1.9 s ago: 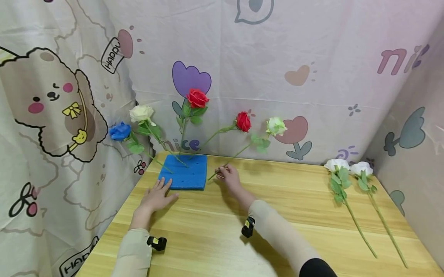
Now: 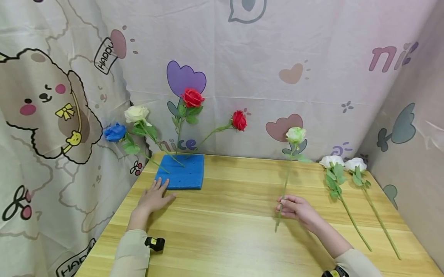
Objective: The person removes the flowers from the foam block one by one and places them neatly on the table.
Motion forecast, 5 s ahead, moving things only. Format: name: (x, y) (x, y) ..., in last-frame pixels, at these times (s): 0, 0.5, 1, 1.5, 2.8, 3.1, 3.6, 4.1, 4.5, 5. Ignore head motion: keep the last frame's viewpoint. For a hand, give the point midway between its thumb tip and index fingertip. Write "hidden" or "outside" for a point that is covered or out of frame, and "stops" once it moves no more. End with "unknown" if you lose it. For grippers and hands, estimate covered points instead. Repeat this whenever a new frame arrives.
pale green rose: (290, 165) (303, 171) (311, 178) (315, 187) (328, 189) stops
right hand: (276, 204) (293, 210) (305, 216) (313, 219) (337, 223) (338, 223) (342, 221) (339, 213) (319, 197) (287, 184)

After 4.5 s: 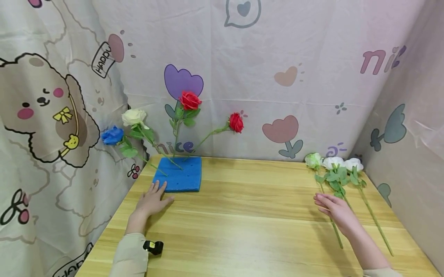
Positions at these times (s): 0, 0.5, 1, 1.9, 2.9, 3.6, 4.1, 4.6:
right hand: (315, 197) (284, 184) (255, 178) (209, 173) (180, 167) (171, 167) stops

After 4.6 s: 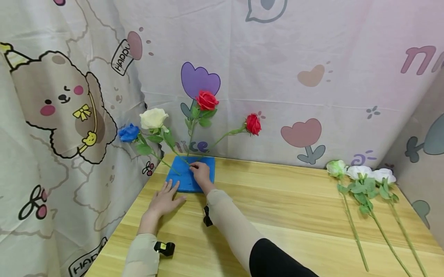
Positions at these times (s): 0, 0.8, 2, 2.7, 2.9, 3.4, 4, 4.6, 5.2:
cream white rose: (167, 140) (205, 140) (229, 143) (245, 150) (252, 152) (268, 158) (288, 165) (313, 171) (321, 178)
right hand: (184, 166) (189, 166) (199, 175) (214, 183) (219, 185) (234, 191) (257, 202) (287, 209) (304, 217)

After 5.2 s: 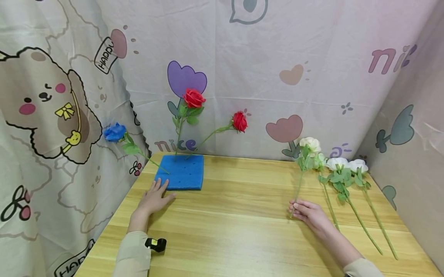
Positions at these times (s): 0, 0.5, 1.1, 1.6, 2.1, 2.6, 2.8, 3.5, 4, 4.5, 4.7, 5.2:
cream white rose: (302, 169) (303, 176) (305, 181) (305, 185) stops
right hand: (289, 206) (296, 210) (301, 214) (305, 218) (311, 217) (303, 206) (294, 202) (257, 190) (231, 184) (205, 179) (196, 177) (182, 171)

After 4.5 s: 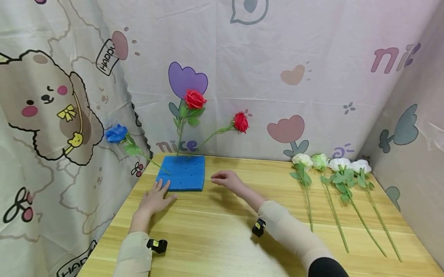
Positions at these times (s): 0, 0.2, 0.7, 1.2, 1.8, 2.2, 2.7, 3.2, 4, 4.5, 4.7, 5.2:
blue rose: (135, 147) (135, 147) (135, 147) (135, 147) (135, 147) (136, 148) (149, 154) (167, 148) (184, 148) (196, 152) (201, 153) (211, 155)
right hand: (206, 180) (197, 178) (184, 172) (172, 172) (159, 172) (157, 172) (159, 174) (161, 172) (167, 171) (171, 172) (173, 173) (180, 178)

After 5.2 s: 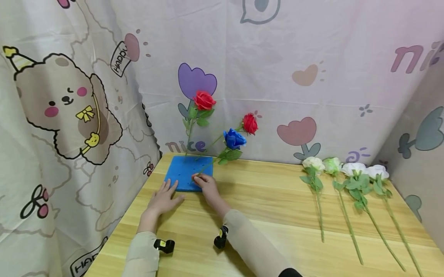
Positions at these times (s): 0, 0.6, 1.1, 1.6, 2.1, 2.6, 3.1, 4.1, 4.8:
blue rose: (219, 157) (239, 159) (251, 159) (262, 158) (277, 162) (288, 167) (289, 176) (295, 185) (296, 187)
right hand: (187, 178) (205, 183) (218, 186) (235, 190) (257, 195) (273, 201) (281, 205) (296, 211) (306, 216)

